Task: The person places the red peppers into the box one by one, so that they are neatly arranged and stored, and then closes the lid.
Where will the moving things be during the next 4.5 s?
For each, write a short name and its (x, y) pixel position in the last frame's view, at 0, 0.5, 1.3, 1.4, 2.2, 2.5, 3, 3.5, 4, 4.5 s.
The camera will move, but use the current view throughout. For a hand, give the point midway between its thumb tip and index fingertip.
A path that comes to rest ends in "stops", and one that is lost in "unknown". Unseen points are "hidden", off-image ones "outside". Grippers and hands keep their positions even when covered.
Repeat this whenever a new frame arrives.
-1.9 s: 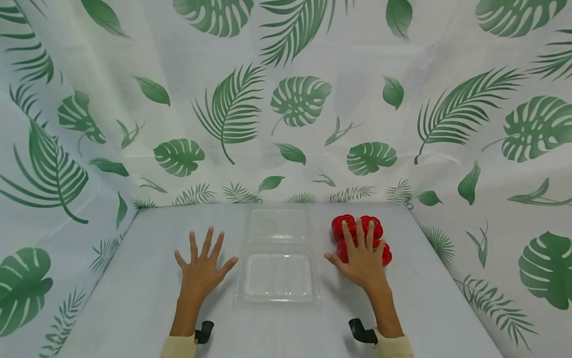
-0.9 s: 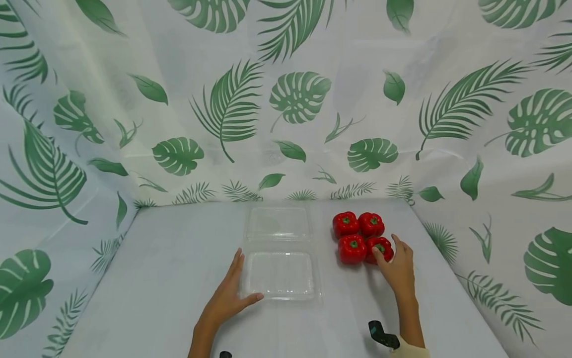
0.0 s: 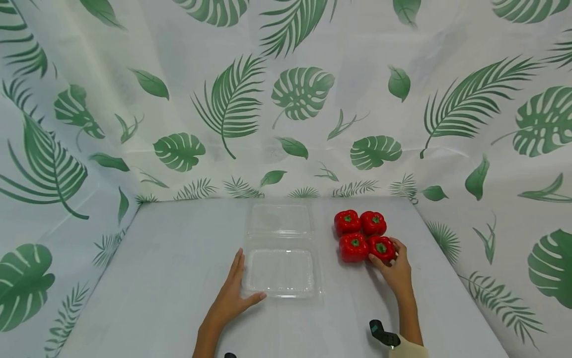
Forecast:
red bell pepper: (382, 250) (393, 252) (404, 243) (402, 241) (364, 228) (340, 230) (302, 242) (284, 253) (269, 257) (267, 256)
right hand: (390, 246) (407, 249) (418, 233) (417, 232) (380, 222) (353, 226) (311, 240) (292, 252) (277, 255) (276, 253)

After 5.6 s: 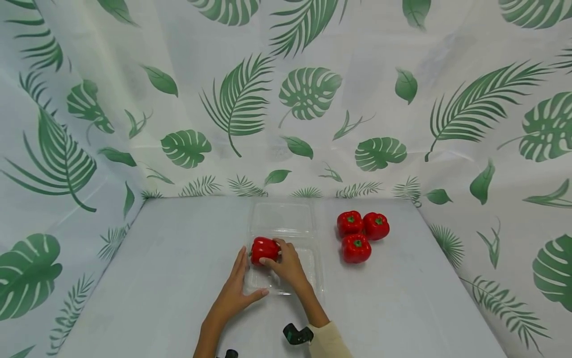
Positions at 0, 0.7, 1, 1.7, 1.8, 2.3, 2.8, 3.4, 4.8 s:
right hand: (276, 249) (278, 247) (278, 247) (283, 247) (286, 245) (319, 224) (360, 229) (365, 245) (360, 244)

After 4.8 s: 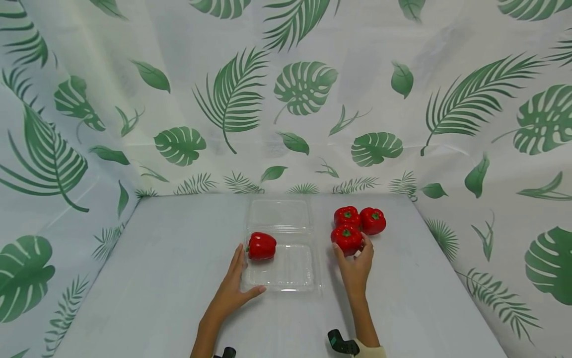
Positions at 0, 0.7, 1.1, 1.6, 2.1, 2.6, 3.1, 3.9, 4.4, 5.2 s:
red bell pepper: (347, 239) (334, 232) (320, 233) (303, 238) (296, 244) stops
right hand: (357, 240) (344, 231) (330, 234) (313, 239) (305, 244) (305, 245) (306, 246) (306, 247) (318, 236) (376, 226)

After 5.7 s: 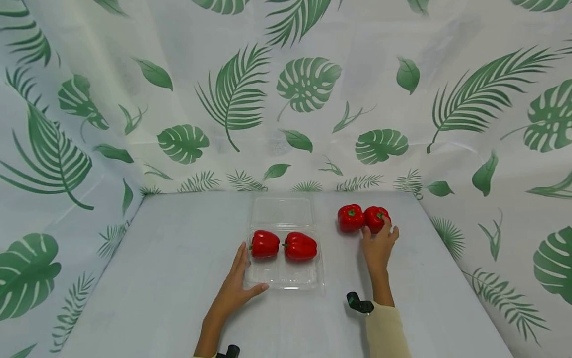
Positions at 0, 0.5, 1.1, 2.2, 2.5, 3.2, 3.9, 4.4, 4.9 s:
red bell pepper: (376, 219) (379, 223) (384, 231) (380, 237) (379, 239) (363, 240) (340, 239) (323, 241) (307, 245)
right hand: (385, 222) (389, 224) (397, 230) (389, 237) (389, 238) (371, 237) (353, 237) (335, 242) (322, 245)

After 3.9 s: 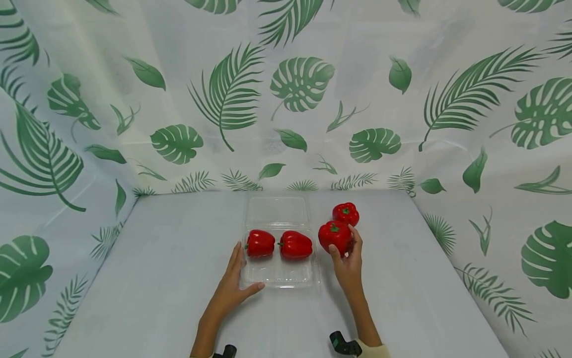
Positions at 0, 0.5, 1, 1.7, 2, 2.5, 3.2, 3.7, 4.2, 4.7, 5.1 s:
red bell pepper: (335, 237) (318, 240) (302, 244) (284, 253) (276, 255) (269, 260) (263, 265) (262, 266) stops
right hand: (347, 235) (330, 240) (318, 243) (294, 253) (288, 254) (278, 259) (270, 262) (273, 262) (272, 263) stops

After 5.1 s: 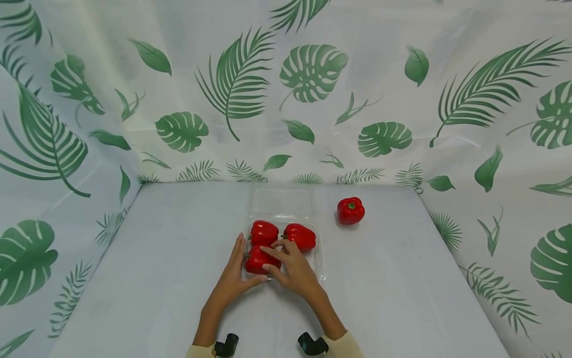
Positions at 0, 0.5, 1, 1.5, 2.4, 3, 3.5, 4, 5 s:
right hand: (273, 258) (271, 258) (274, 256) (291, 246) (363, 217) (365, 211) (361, 209) (361, 210) (357, 213)

